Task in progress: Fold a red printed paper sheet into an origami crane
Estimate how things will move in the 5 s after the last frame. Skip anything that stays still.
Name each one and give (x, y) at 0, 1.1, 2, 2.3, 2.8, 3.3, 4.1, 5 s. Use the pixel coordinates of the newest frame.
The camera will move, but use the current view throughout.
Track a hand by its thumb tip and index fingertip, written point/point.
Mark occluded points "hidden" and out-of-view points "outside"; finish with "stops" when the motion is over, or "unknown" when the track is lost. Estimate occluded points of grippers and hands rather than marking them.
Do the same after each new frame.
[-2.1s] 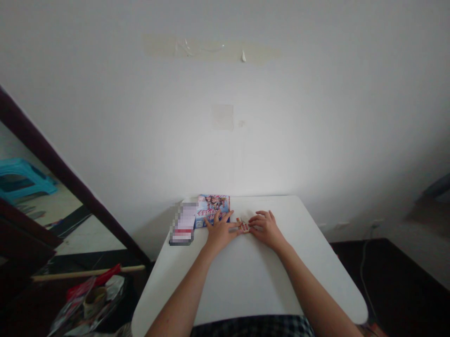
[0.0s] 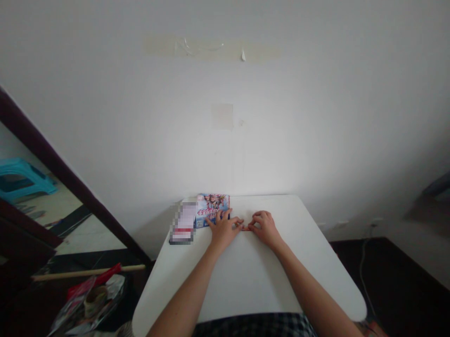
right hand: (250, 226)/(250, 226) (250, 226)/(250, 225) (248, 227)/(248, 224) (248, 226)/(248, 224) (249, 226)/(246, 224) (249, 226)/(246, 224) (252, 223)/(249, 223) (253, 220)/(258, 213)

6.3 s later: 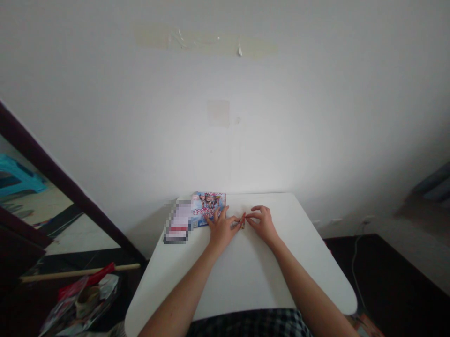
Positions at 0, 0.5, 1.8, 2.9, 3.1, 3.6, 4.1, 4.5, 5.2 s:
right hand: (249, 219)/(246, 216) (246, 225)/(245, 224) (247, 225)/(246, 225) (247, 216)/(246, 214) (247, 215)/(246, 213) (250, 218)/(249, 218) (250, 220)/(249, 219) stops

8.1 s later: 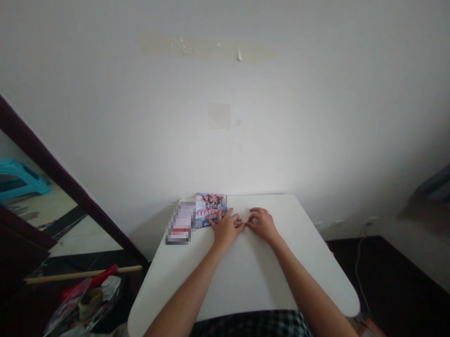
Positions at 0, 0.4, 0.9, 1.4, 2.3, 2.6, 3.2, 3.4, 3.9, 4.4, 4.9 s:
left hand: (244, 225)/(240, 223) (243, 225)/(239, 223) (238, 225)/(239, 222) (234, 225)/(239, 222) (238, 225)/(237, 219) (238, 226)/(238, 220) (237, 225)/(238, 221) (237, 225)/(238, 220) (239, 227)/(238, 220) stops

